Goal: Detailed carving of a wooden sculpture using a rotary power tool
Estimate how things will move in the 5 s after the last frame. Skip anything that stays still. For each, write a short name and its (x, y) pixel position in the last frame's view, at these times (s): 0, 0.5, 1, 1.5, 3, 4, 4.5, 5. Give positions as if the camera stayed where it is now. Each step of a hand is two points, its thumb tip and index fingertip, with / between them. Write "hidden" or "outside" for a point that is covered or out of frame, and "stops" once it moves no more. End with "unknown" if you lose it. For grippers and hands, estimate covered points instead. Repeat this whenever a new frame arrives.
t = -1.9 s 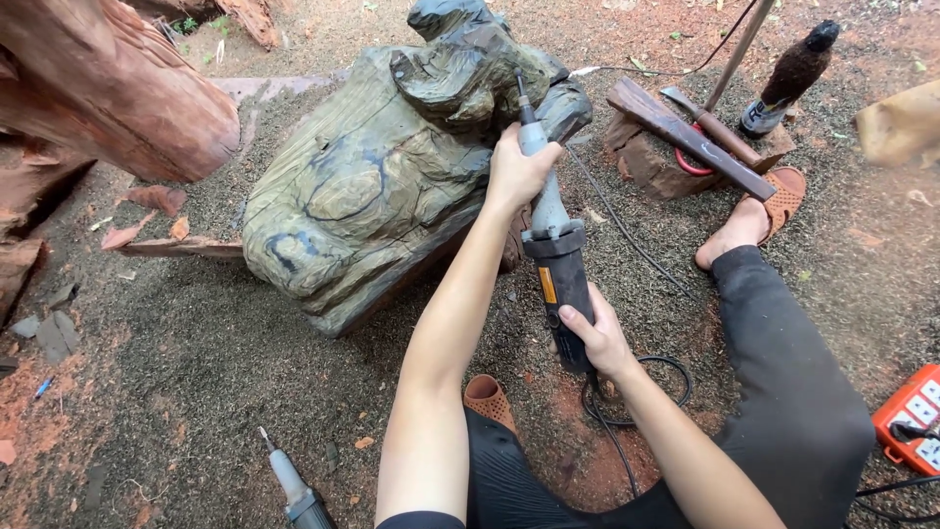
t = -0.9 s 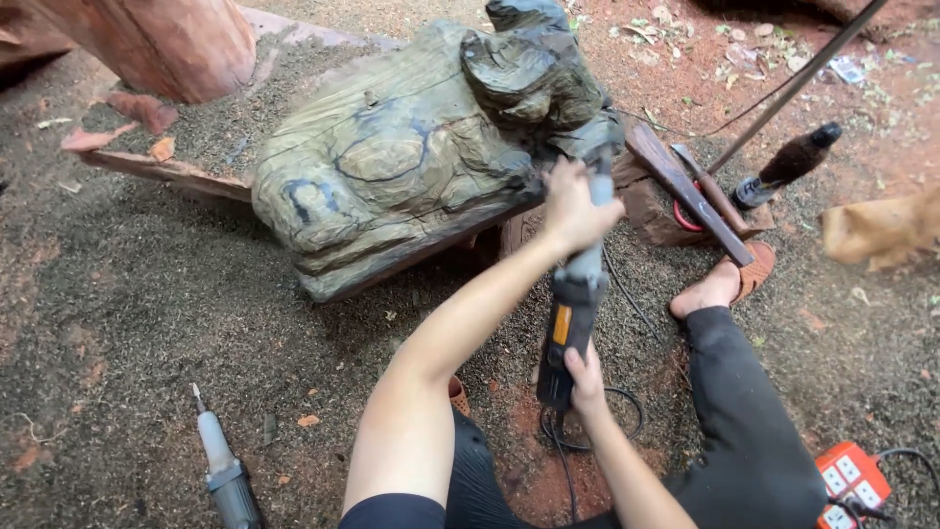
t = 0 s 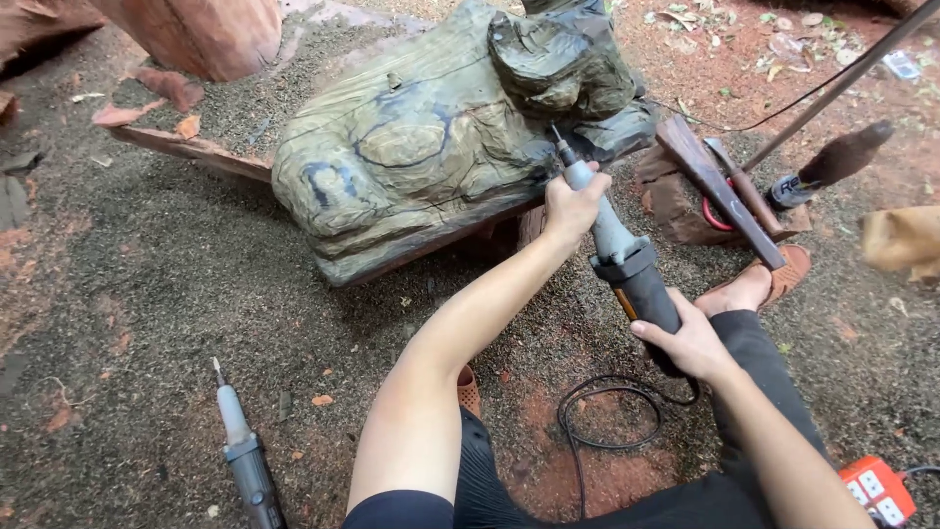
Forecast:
grey and black rotary grinder with orange label: (624, 262) (620, 245) (616, 248) (604, 246) (609, 249) (615, 258) stops
left hand: (611, 179)/(598, 169) (601, 166)/(584, 173) (599, 167)/(588, 174) (591, 157)/(586, 163) (598, 167)/(589, 174) (602, 168)/(599, 159) stops
right hand: (633, 331)/(644, 301) (634, 310)/(646, 279) (632, 315)/(641, 288) (606, 308)/(626, 274) (622, 314)/(631, 291) (621, 329)/(637, 298) stops

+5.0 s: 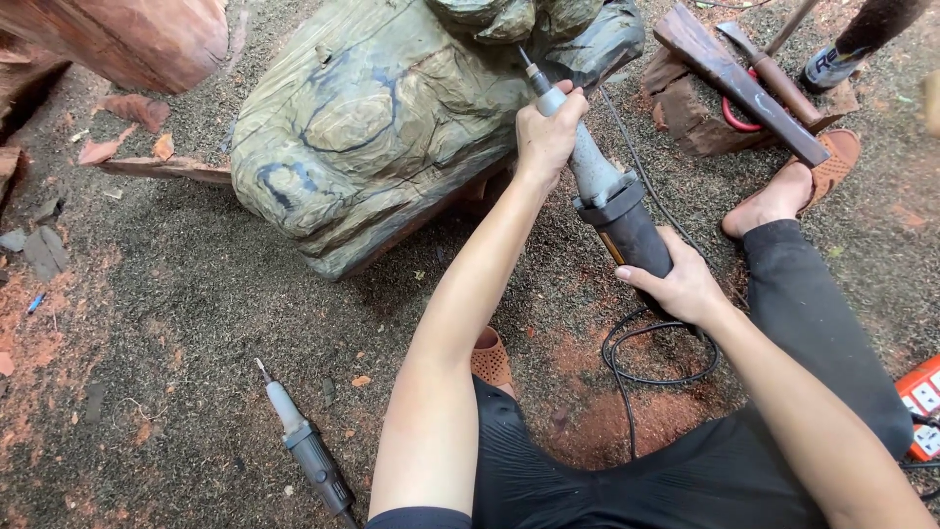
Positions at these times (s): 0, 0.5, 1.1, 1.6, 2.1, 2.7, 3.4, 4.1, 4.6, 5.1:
left hand: (581, 102)/(575, 89) (584, 98)/(576, 90) (604, 91)/(597, 110) (598, 103)/(587, 100) (588, 106)/(571, 84) (596, 105)/(577, 81) (596, 104)/(578, 80) (606, 102)/(587, 93) stops
right hand: (624, 276)/(640, 240) (623, 276)/(638, 240) (614, 273)/(624, 245) (603, 269)/(624, 241) stops

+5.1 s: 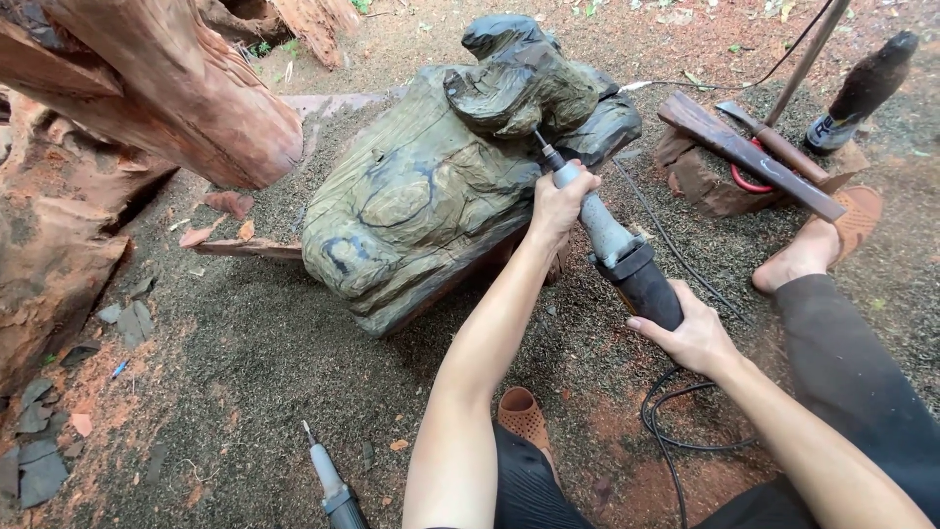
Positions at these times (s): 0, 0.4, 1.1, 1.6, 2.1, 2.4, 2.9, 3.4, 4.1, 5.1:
grey and black rotary grinder with orange label: (624, 260) (625, 257) (623, 258) (625, 258) (622, 258) (622, 258) (621, 255) (620, 254) (608, 252) (602, 253)
left hand: (605, 180)/(590, 167) (599, 180)/(585, 162) (591, 182)/(582, 165) (589, 178)/(583, 167) (589, 180)/(584, 173) (580, 183)/(579, 177) (585, 182)/(582, 167) (579, 182)/(577, 172) (572, 179)/(569, 167) (565, 171)/(560, 167)
right hand: (628, 323)/(653, 287) (630, 322)/(654, 283) (630, 321)/(652, 280) (631, 318)/(653, 277) (628, 319)/(651, 278) (633, 316)/(656, 272) (630, 316)/(655, 275) (629, 315)/(653, 273) (617, 307)/(642, 267) (618, 320)/(640, 281)

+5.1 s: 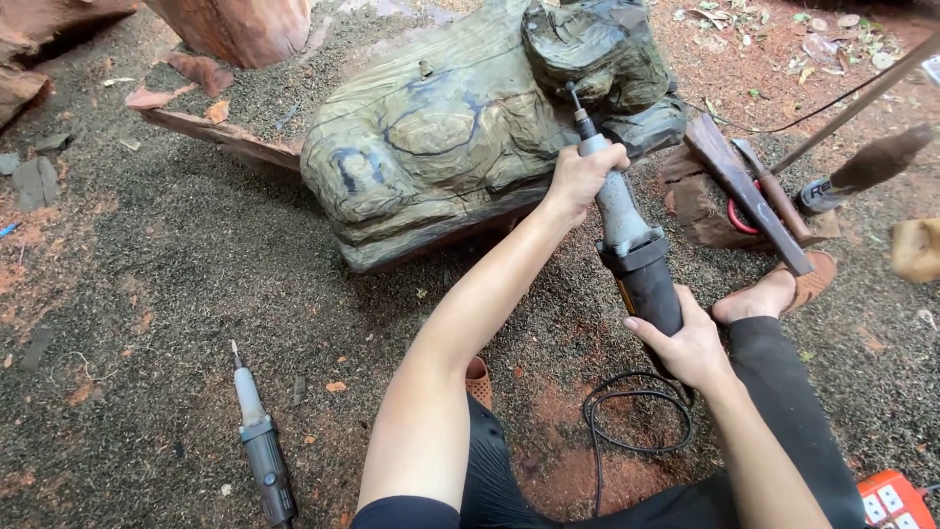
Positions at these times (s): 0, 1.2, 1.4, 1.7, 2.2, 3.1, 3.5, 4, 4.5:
grey and black rotary grinder with orange label: (633, 254) (589, 319) (593, 292) (596, 308) (630, 253) stops
left hand: (631, 161)/(623, 154) (588, 227)/(595, 219) (592, 192)/(598, 179) (618, 216)/(618, 213) (620, 161)/(615, 173) (619, 161)/(612, 171) (615, 154)/(610, 166) (620, 161)/(612, 168) (624, 162)/(616, 166)
right hand: (625, 324)/(653, 293) (622, 438)/(625, 344) (619, 410)/(636, 325) (589, 408)/(616, 340) (648, 341)/(658, 289) (644, 339)/(652, 292) (646, 337)/(652, 289) (640, 342)/(650, 295) (621, 343)/(645, 291)

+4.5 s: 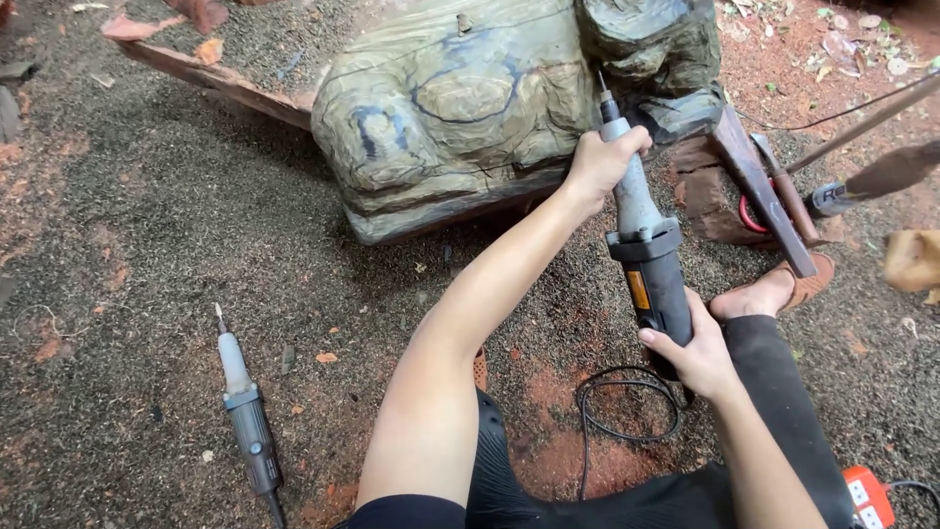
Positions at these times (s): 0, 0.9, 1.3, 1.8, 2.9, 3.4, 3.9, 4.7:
left hand: (657, 148)/(644, 152) (648, 143)/(643, 146) (646, 138)/(641, 141) (646, 130)/(639, 137) (647, 136)/(635, 135) (648, 139)/(638, 138) (647, 137)/(632, 134) (620, 130)/(615, 134)
right hand: (629, 336)/(655, 285) (618, 330)/(649, 280) (649, 330)/(668, 279) (654, 321)/(680, 262) (624, 329)/(655, 277) (615, 321)/(654, 271) (638, 328)/(669, 270) (647, 331)/(661, 276)

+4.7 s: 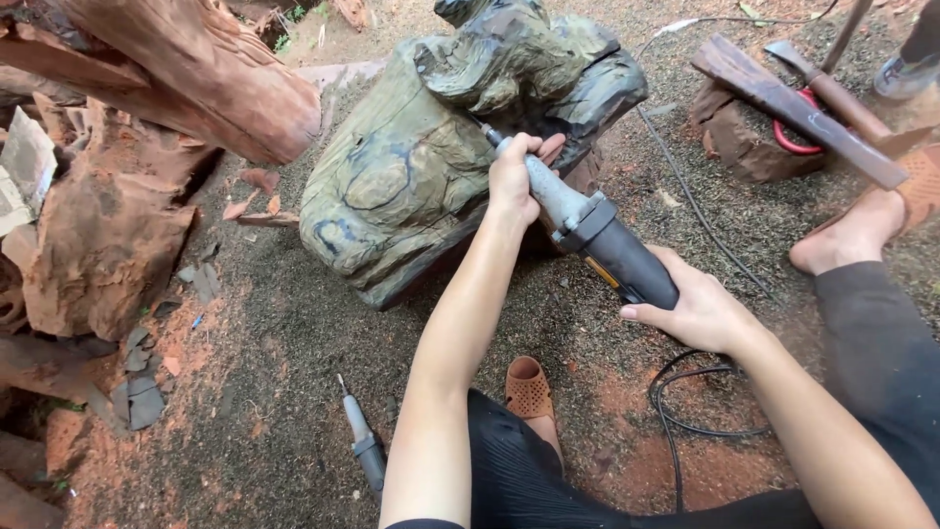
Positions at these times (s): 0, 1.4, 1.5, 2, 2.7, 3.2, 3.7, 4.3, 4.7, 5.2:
grey and black rotary grinder with orange label: (585, 223) (609, 207) (613, 208) (626, 203) (635, 213) (693, 269) (703, 265) (687, 272) (618, 256) (608, 235)
greenish carved wooden animal sculpture: (433, 154) (433, 154) (433, 154) (433, 154) (433, 154) (433, 154) (420, 149) (405, 143) stops
left hand: (536, 139)/(537, 143) (551, 127)/(556, 130) (553, 129)/(562, 125) (558, 130)/(561, 118) (575, 134)/(579, 125) (639, 216)/(615, 180) (370, 216)/(315, 217) (608, 222)/(611, 188) (572, 170)/(568, 173) (558, 152)/(563, 155)
right hand: (623, 315)/(637, 251) (657, 291)/(662, 233) (662, 291)/(668, 228) (685, 286)/(694, 216) (682, 298)/(689, 235) (690, 349)/(653, 332) (705, 350)/(665, 326) (692, 352)/(676, 334) (678, 357)/(675, 268) (661, 328)/(657, 264)

